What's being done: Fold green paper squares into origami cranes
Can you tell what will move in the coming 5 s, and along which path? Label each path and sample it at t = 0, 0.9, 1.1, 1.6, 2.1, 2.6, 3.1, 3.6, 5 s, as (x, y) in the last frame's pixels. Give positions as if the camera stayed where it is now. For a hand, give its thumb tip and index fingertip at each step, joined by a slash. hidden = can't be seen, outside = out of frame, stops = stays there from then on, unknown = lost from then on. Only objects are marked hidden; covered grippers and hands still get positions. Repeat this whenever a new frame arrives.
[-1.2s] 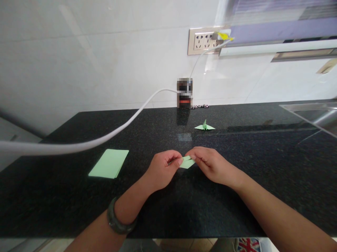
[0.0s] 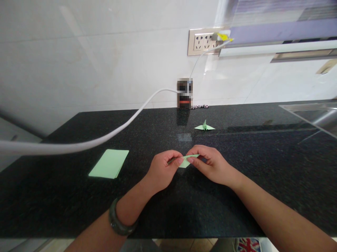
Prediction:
partly folded green origami paper: (185, 161) (186, 162) (186, 164) (181, 153) (183, 156) (182, 160) (182, 161) (182, 162) (181, 164)
left hand: (183, 159)/(184, 161) (184, 160)/(186, 162) (184, 161)/(185, 165) (179, 152)/(178, 150) (182, 156)/(179, 155) (183, 157)/(181, 157) (183, 158)/(181, 157) (184, 160)/(182, 158) (185, 162)/(184, 160)
right hand: (191, 160)/(187, 160) (191, 161)/(187, 162) (190, 161)/(187, 163) (188, 159)/(189, 148) (188, 164)/(182, 161) (187, 166)/(183, 165) (188, 167)/(184, 167) (188, 168)/(182, 167) (187, 163)/(186, 167)

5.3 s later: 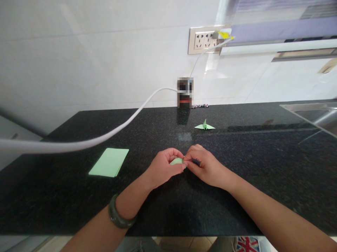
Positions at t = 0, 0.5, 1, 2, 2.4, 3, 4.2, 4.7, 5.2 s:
partly folded green origami paper: (177, 162) (181, 150) (184, 154) (183, 154) (183, 158) (184, 159) (186, 160) (186, 159) (185, 163)
left hand: (187, 166)/(184, 160) (182, 156)/(176, 147) (186, 161)/(179, 149) (179, 156)/(182, 156) (183, 159)/(183, 159) (185, 160)/(186, 162) (184, 161)/(185, 161) (184, 161)/(183, 158) (182, 161)/(183, 163)
right hand: (187, 162)/(187, 165) (190, 150)/(192, 154) (185, 157)/(188, 161) (191, 147)/(194, 148) (188, 157)/(185, 158) (188, 159)/(185, 156) (191, 162)/(186, 158) (190, 161)/(188, 161) (190, 165)/(186, 165)

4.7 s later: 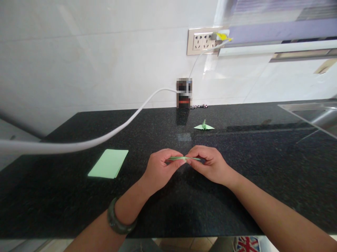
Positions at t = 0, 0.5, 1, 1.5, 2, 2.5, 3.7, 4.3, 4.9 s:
partly folded green origami paper: (185, 159) (185, 163) (184, 162) (183, 161) (183, 147) (183, 150) (182, 153) (181, 152) (181, 151)
left hand: (184, 161)/(183, 158) (182, 161)/(183, 163) (182, 160)/(184, 161) (180, 157)/(182, 160) (178, 151)/(177, 150) (182, 153)/(181, 155) (184, 160)/(182, 164) (183, 159)/(184, 165) (183, 158)/(186, 160)
right hand: (190, 161)/(187, 161) (189, 165)/(186, 166) (188, 163)/(187, 162) (187, 160)/(185, 162) (199, 145)/(195, 138) (187, 156)/(185, 159) (186, 158)/(189, 158) (190, 158)/(187, 160) (190, 158)/(184, 158)

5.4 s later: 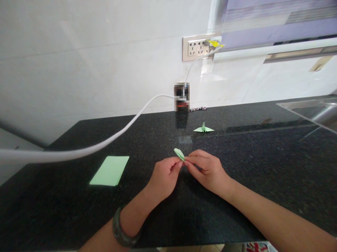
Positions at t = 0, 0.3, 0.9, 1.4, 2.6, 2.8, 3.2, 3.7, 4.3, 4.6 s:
partly folded green origami paper: (180, 155) (179, 156) (179, 156) (181, 157) (188, 158) (188, 158) (188, 158) (186, 157) (185, 157) (183, 158)
left hand: (182, 163)/(186, 166) (182, 163)/(185, 165) (181, 163)/(184, 168) (184, 165)/(187, 167) (181, 165)/(185, 163) (181, 166)/(186, 165) (181, 165)/(185, 165) (183, 166)/(181, 162) (179, 164)/(182, 161) (181, 162)/(178, 156)

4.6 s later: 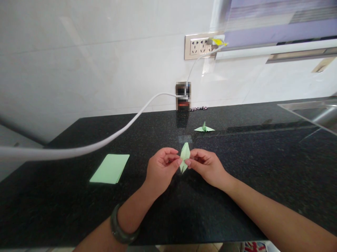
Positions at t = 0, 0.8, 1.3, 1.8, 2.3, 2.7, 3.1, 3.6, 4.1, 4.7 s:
partly folded green origami paper: (184, 157) (182, 159) (183, 156) (182, 156) (182, 156) (183, 156) (182, 157) (183, 158) (184, 158) (189, 165)
left hand: (182, 160)/(179, 154) (181, 157)/(184, 160) (186, 159)/(187, 159) (182, 159)/(184, 159) (183, 158)/(185, 160) (184, 160)/(186, 160) (183, 159)/(185, 163) (186, 161)/(186, 165) (186, 160)/(189, 166) (190, 169)/(193, 177)

